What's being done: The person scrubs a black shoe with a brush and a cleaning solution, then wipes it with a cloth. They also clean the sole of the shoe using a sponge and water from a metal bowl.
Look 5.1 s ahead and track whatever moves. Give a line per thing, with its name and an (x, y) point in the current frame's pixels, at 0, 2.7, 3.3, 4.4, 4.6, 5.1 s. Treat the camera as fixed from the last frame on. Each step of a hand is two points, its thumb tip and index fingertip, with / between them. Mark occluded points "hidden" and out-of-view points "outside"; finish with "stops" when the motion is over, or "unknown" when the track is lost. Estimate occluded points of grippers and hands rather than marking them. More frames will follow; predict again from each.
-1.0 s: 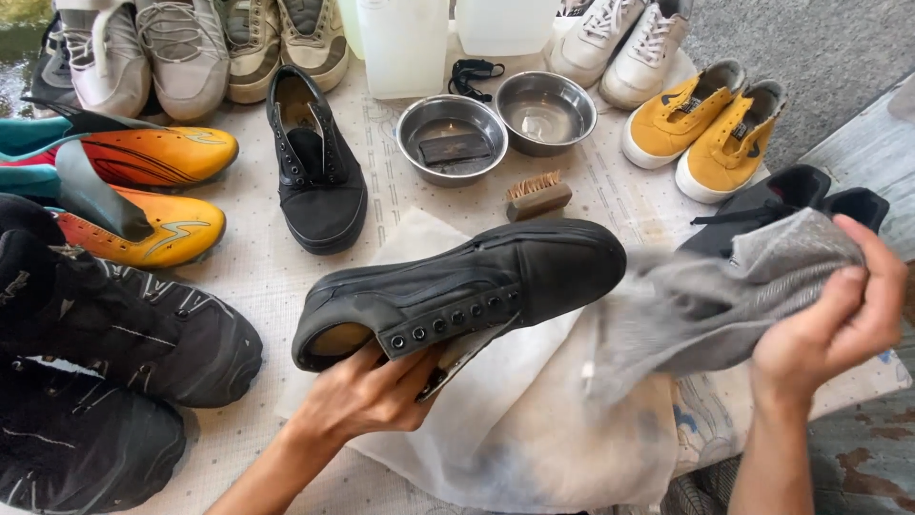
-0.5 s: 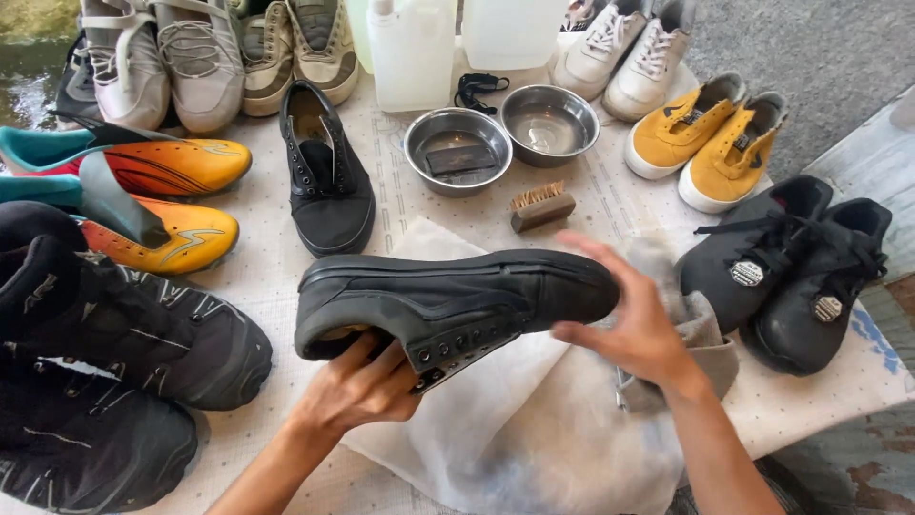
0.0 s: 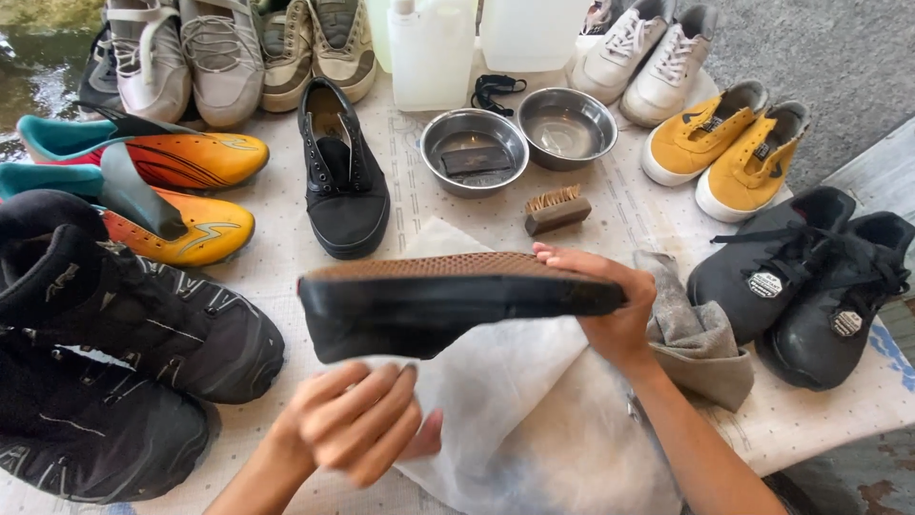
black canvas sneaker with brown sole: (457, 300) (444, 330) (438, 323) (426, 329) stops
black brush with white bristles: (475, 160) (475, 160) (475, 160) (465, 153) (465, 137) (467, 153)
left hand: (443, 421)/(402, 408) outside (420, 338)/(424, 319) (417, 343)/(416, 332) stops
right hand: (552, 279)/(550, 265) (510, 352)/(509, 302) (513, 298)/(504, 270) (474, 168)/(469, 143) (473, 155)/(471, 129) (476, 170)/(472, 141)

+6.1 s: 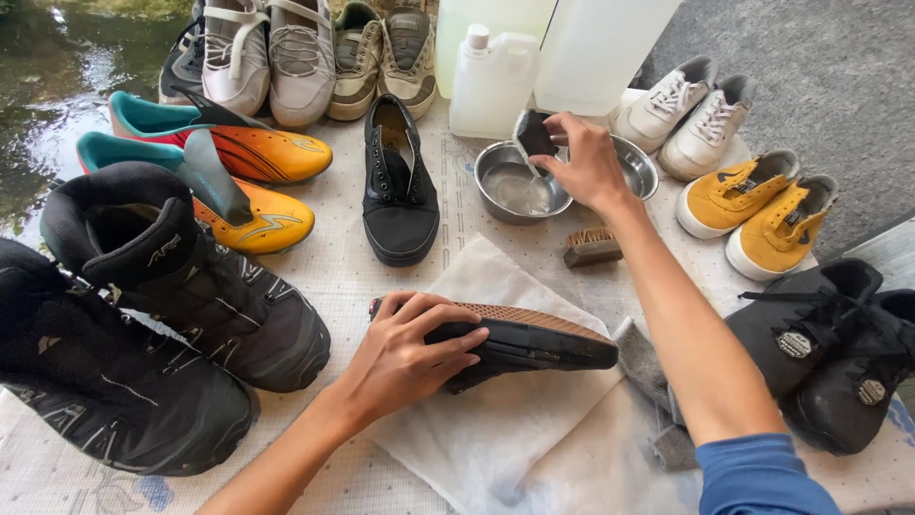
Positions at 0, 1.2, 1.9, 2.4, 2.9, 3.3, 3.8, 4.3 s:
black brush with white bristles: (535, 136) (542, 164) (538, 163) (538, 160) (539, 159) (540, 156) (553, 149) (540, 158)
left hand: (477, 352)/(482, 341) (477, 365)/(512, 339) (478, 367)/(528, 337) (477, 371)/(527, 344) (475, 366)/(525, 327) (472, 361)/(519, 307) (476, 346)/(500, 303) (481, 344)/(505, 321)
right hand: (531, 161)/(543, 127) (532, 181)/(545, 145) (527, 181)/(542, 143) (526, 181)/(542, 143) (526, 180)/(542, 141) (529, 178)/(544, 140) (547, 166)/(555, 130) (537, 174)/(541, 141)

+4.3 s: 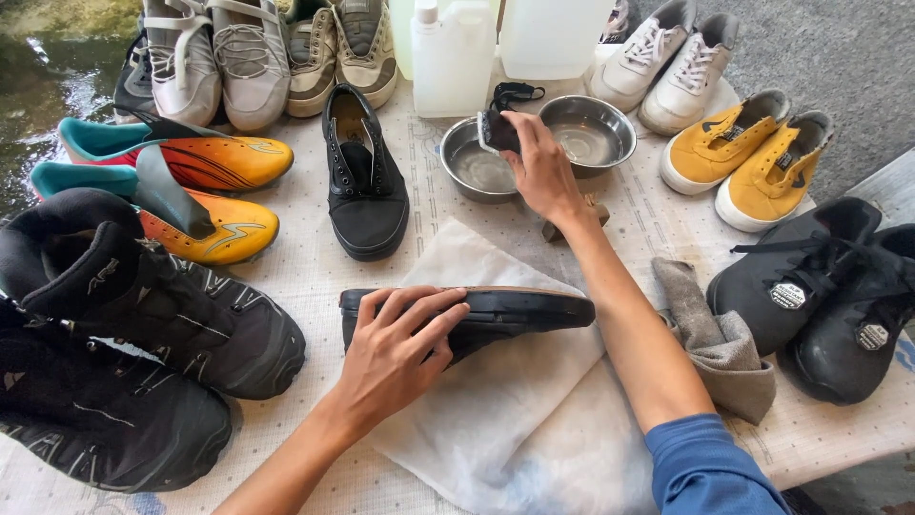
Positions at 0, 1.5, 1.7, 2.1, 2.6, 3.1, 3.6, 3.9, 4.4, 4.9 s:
black brush with white bristles: (499, 132) (497, 129) (498, 127) (487, 140) (491, 126) (497, 118) (499, 63) (476, 99) (493, 91) (484, 127)
left hand: (447, 332)/(470, 306) (433, 312)/(482, 304) (433, 316)/(476, 309) (438, 319)/(475, 311) (437, 317)/(473, 308) (451, 335)/(472, 309) (457, 341)/(471, 310) stops
right hand: (502, 148)/(501, 113) (500, 146)/(504, 111) (501, 147)/(504, 111) (496, 157)/(493, 124) (491, 143)/(501, 110) (492, 141)/(507, 105) (497, 83)/(508, 50) (484, 116)/(476, 72) (498, 114)/(497, 80) (491, 130)/(485, 93)

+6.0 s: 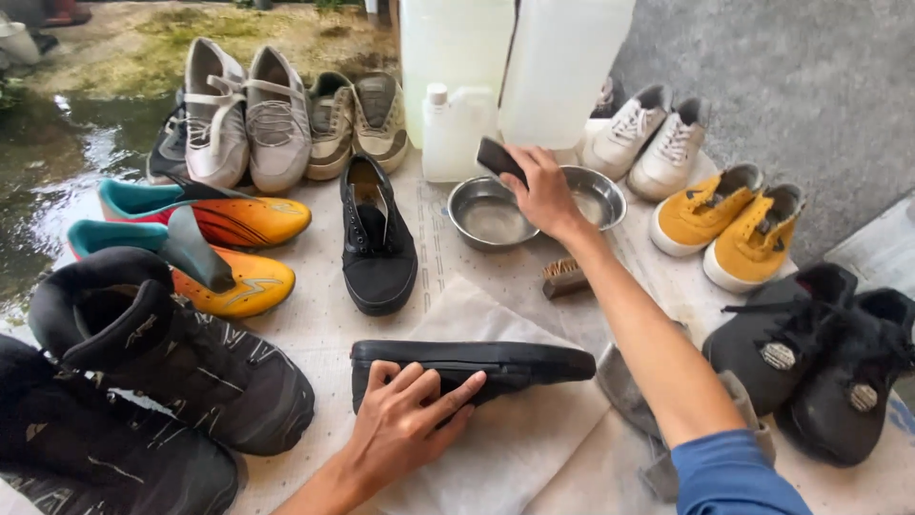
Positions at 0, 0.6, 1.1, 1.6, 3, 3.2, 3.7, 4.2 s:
black brush with white bristles: (499, 160) (563, 155) (580, 181) (578, 187) (589, 161) stops
left hand: (471, 392)/(483, 368) (459, 379)/(480, 367) (456, 370)/(476, 356) stops
right hand: (499, 178)/(499, 147) (562, 165)/(561, 139) (580, 191)/(582, 169) (578, 197)/(579, 176) (587, 177)/(600, 146) stops

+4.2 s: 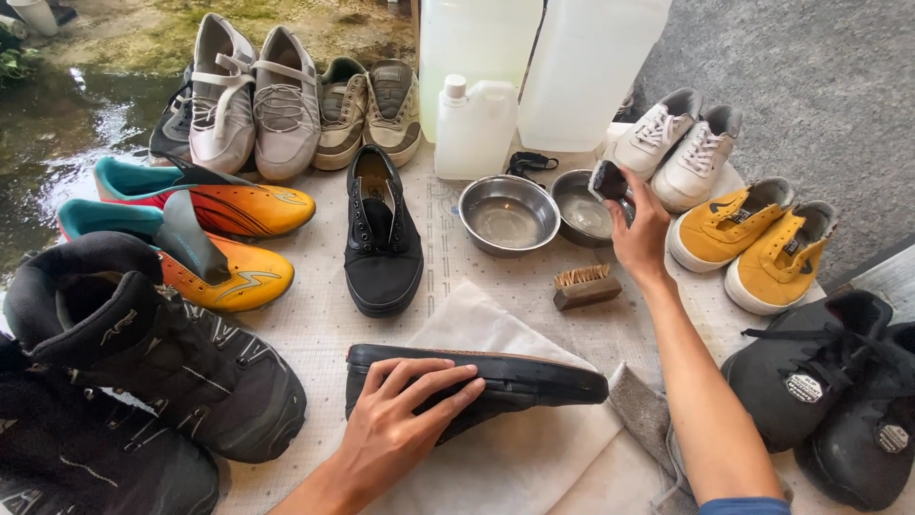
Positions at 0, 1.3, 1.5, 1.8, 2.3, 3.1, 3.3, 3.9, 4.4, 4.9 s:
left hand: (460, 394)/(480, 383) (461, 393)/(481, 382) (461, 394)/(482, 384) (460, 393)/(482, 383) (459, 392)/(481, 382) (465, 394)/(490, 377) (472, 406)/(500, 381) (472, 414)/(500, 382) stops

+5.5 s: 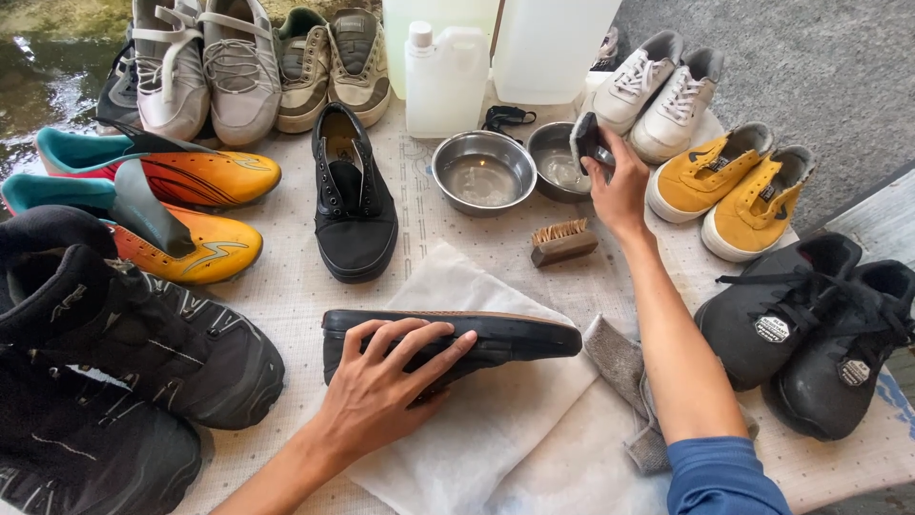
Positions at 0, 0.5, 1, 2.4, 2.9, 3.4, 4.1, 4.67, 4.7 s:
black brush with white bristles: (586, 139) (587, 139) (587, 138) (602, 130) (608, 132) (606, 133) (597, 139) stops
right hand: (584, 155)/(601, 125) (585, 153)/(600, 125) (585, 151)/(602, 124) (597, 145)/(620, 111) (602, 148)/(629, 114) (600, 150)/(625, 118) (597, 151)/(612, 119) stops

